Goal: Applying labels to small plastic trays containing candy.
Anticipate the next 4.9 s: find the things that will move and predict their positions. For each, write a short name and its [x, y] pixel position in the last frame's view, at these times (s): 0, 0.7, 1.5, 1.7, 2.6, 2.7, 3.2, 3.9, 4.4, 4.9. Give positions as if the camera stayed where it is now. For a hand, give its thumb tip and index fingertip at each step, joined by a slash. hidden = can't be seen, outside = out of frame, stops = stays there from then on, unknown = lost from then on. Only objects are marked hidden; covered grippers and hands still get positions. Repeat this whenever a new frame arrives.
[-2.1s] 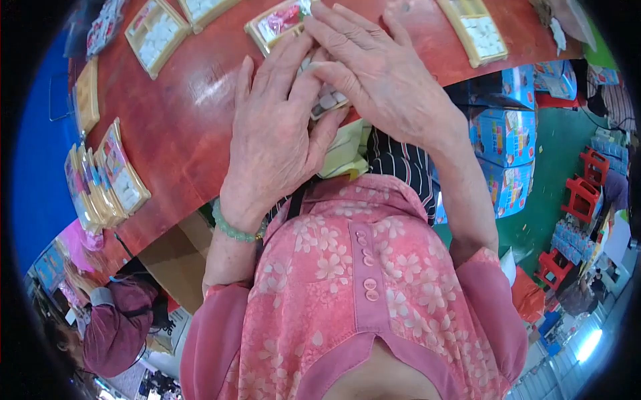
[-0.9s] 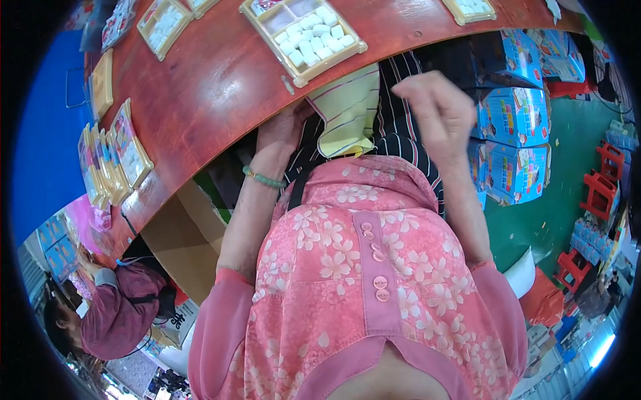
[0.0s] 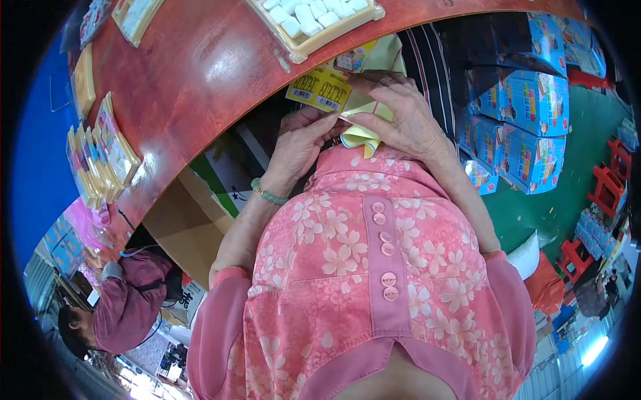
long yellow label strip: [339, 78] [341, 87] [331, 85] [333, 83] [342, 84] [342, 85] [338, 87] [338, 94] [333, 99] [305, 104]
long yellow label strip: [306, 84] [308, 93] [301, 94] [302, 93] [308, 96] [309, 97] [306, 98] [307, 100] [308, 102] hidden
left hand: [331, 114]/[339, 107] [339, 131]/[347, 122] [319, 123]/[333, 118] [321, 122]/[334, 117] [343, 131]/[347, 124] [344, 131]/[347, 126] [342, 133]/[344, 126] [340, 133]/[343, 125] [339, 125]/[343, 121] [323, 128]/[323, 135]
right hand: [359, 117]/[357, 83] [358, 133]/[349, 110] [345, 134]/[341, 115] [346, 130]/[343, 113] [360, 128]/[352, 117] [362, 127]/[353, 117] [361, 128]/[353, 116] [353, 122]/[350, 113] [350, 115]/[350, 110] [453, 49]/[446, 45]

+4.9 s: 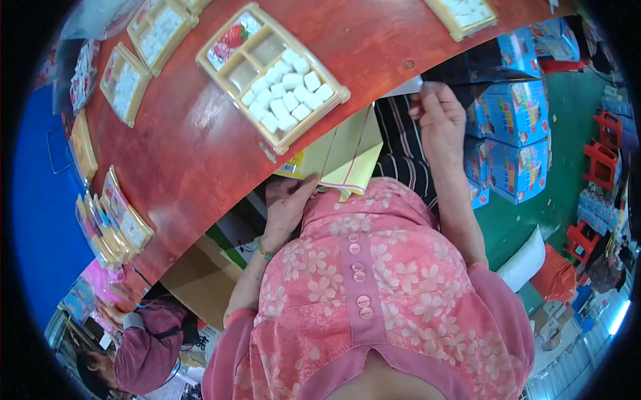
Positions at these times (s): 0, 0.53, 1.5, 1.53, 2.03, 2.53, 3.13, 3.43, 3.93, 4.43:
long yellow label strip: [294, 162] [325, 161] [437, 160] [437, 164] [411, 184] [407, 192] [323, 136] [247, 68] [256, 59] [261, 56]
white backing paper strip: [403, 88] [506, 124] hidden hidden hidden hidden hidden hidden hidden hidden
left hand: [313, 184]/[314, 189] [293, 193]/[285, 216] [367, 167]/[382, 184] [362, 170]/[377, 187] [365, 216]/[374, 212] [347, 221]/[355, 214] [246, 194]/[276, 186] [202, 124]/[226, 122] [216, 104]/[233, 111] [224, 94]/[237, 105]
right hand: [424, 92]/[417, 88] [530, 133]/[522, 134] [383, 219]/[399, 215] [379, 222]/[396, 217] [498, 178]/[496, 161] [474, 134]/[464, 117] [421, 84]/[417, 87] [326, 7]/[333, 13] [317, 7]/[327, 13] [314, 10]/[323, 11]

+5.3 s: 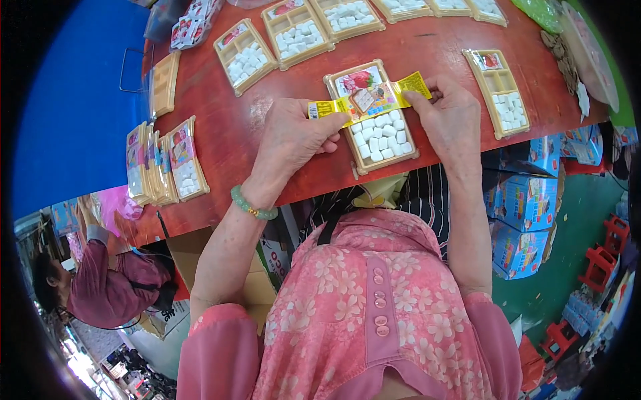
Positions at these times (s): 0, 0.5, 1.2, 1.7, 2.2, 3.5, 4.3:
beige candy tray with strawberry packet: [372, 117] [372, 117] [372, 117] [380, 111] [379, 112] [380, 134] [387, 140]
long yellow label strip: [369, 100] [366, 101] [362, 102] [370, 97] [374, 98] [374, 132] [390, 145]
left hand: [347, 115]/[340, 126] [346, 115]/[339, 126] [345, 117]/[339, 127] [347, 111]/[338, 124] [348, 112]/[339, 123] [347, 147]/[345, 143] [363, 156]/[370, 137]
right hand: [412, 94]/[423, 91] [381, 124]/[396, 72] [381, 102]/[390, 70] [366, 73]/[387, 58] [369, 81]/[383, 69] [389, 125]/[381, 92] [405, 146]/[396, 106]

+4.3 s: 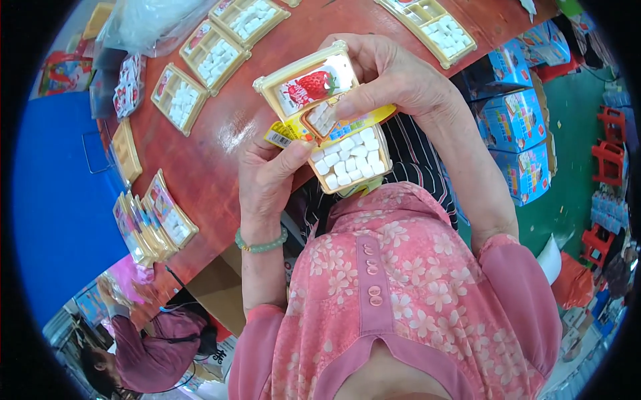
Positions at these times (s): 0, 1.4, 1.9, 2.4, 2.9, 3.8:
beige candy tray with strawberry packet: [325, 118] [317, 113] [324, 111] [353, 116] [369, 125] [415, 210]
long yellow label strip: [325, 121] [316, 113] [323, 113] [351, 122] [362, 133] [393, 197]
left hand: [304, 143]/[308, 122] [305, 139]/[292, 120] [314, 142]/[299, 120] [336, 146]/[325, 127] [349, 158]/[337, 131] [341, 212]/[353, 202]
right hand: [336, 116]/[314, 82] [343, 92]/[352, 79] [354, 81]/[345, 81] [379, 95]/[362, 82] [383, 129]/[360, 98] [424, 195]/[413, 202]

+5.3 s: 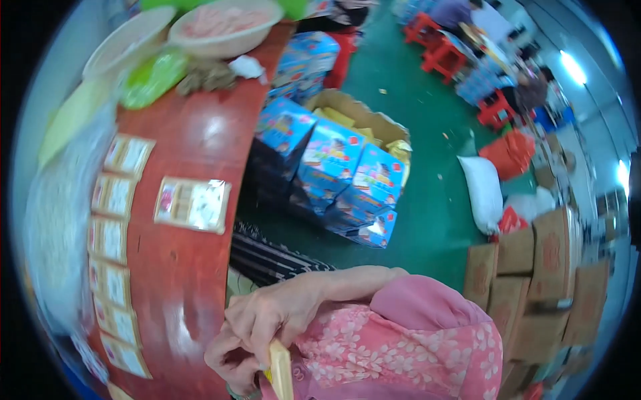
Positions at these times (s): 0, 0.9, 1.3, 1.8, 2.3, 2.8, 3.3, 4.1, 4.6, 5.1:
beige candy tray with strawberry packet: [280, 370] [238, 350] [221, 329] [226, 294] [253, 286] [216, 310] outside outside stops
beige candy tray with strawberry packet: [192, 204] [192, 204] [192, 204] [192, 204] [192, 204] [192, 204] [192, 204] [181, 252] [192, 258] [192, 258]
long yellow label strip: [268, 375] hidden hidden hidden [244, 321] [213, 339] outside hidden hidden hidden
pale yellow striped cloth: hidden hidden hidden hidden hidden hidden [241, 324] [241, 324] [241, 324] [247, 306]
left hand: [265, 359]/[236, 335] [245, 324]/[228, 309] [227, 330]/[220, 318] [231, 312]/[220, 304] [255, 321]/[242, 310] [218, 350]/[211, 343] outside [203, 396]/[186, 390] [249, 326]/[239, 322] [278, 312]/[273, 303]
right hand: [279, 360]/[275, 362] [259, 360]/[248, 348] [241, 338]/[231, 325] [231, 307]/[218, 291] [252, 312]/[235, 296] [253, 322]/[212, 283] [246, 310]/[227, 303] [196, 282]/[178, 255] [251, 277]/[244, 276] [259, 291]/[249, 274]

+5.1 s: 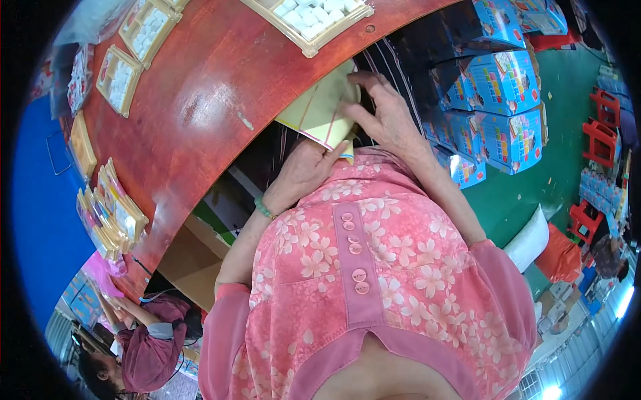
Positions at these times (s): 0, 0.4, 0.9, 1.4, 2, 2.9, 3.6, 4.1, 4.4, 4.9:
long yellow label strip: hidden hidden [261, 132] [264, 131] [281, 122] [289, 120] [306, 112] [330, 98] [336, 96] [336, 98]
pale yellow striped cloth: [322, 110] [315, 113] [312, 118] [314, 117] [319, 113] [354, 81] stops
left hand: [345, 145]/[345, 134] [296, 133]/[310, 126] [253, 139]/[255, 138] [257, 146]/[245, 129] [275, 145]/[270, 132] [293, 147]/[289, 126] [312, 144]/[313, 133] [338, 144]/[342, 138] [350, 141]/[350, 129] [351, 142]/[354, 131]
right hand: [350, 106]/[354, 81] [335, 142]/[336, 112] [339, 150]/[344, 146] [340, 150]/[345, 146] [331, 132]/[327, 123] [317, 142]/[304, 129] [337, 148]/[323, 133] [363, 146]/[351, 130] [369, 146]/[356, 127] [368, 141]/[361, 127]

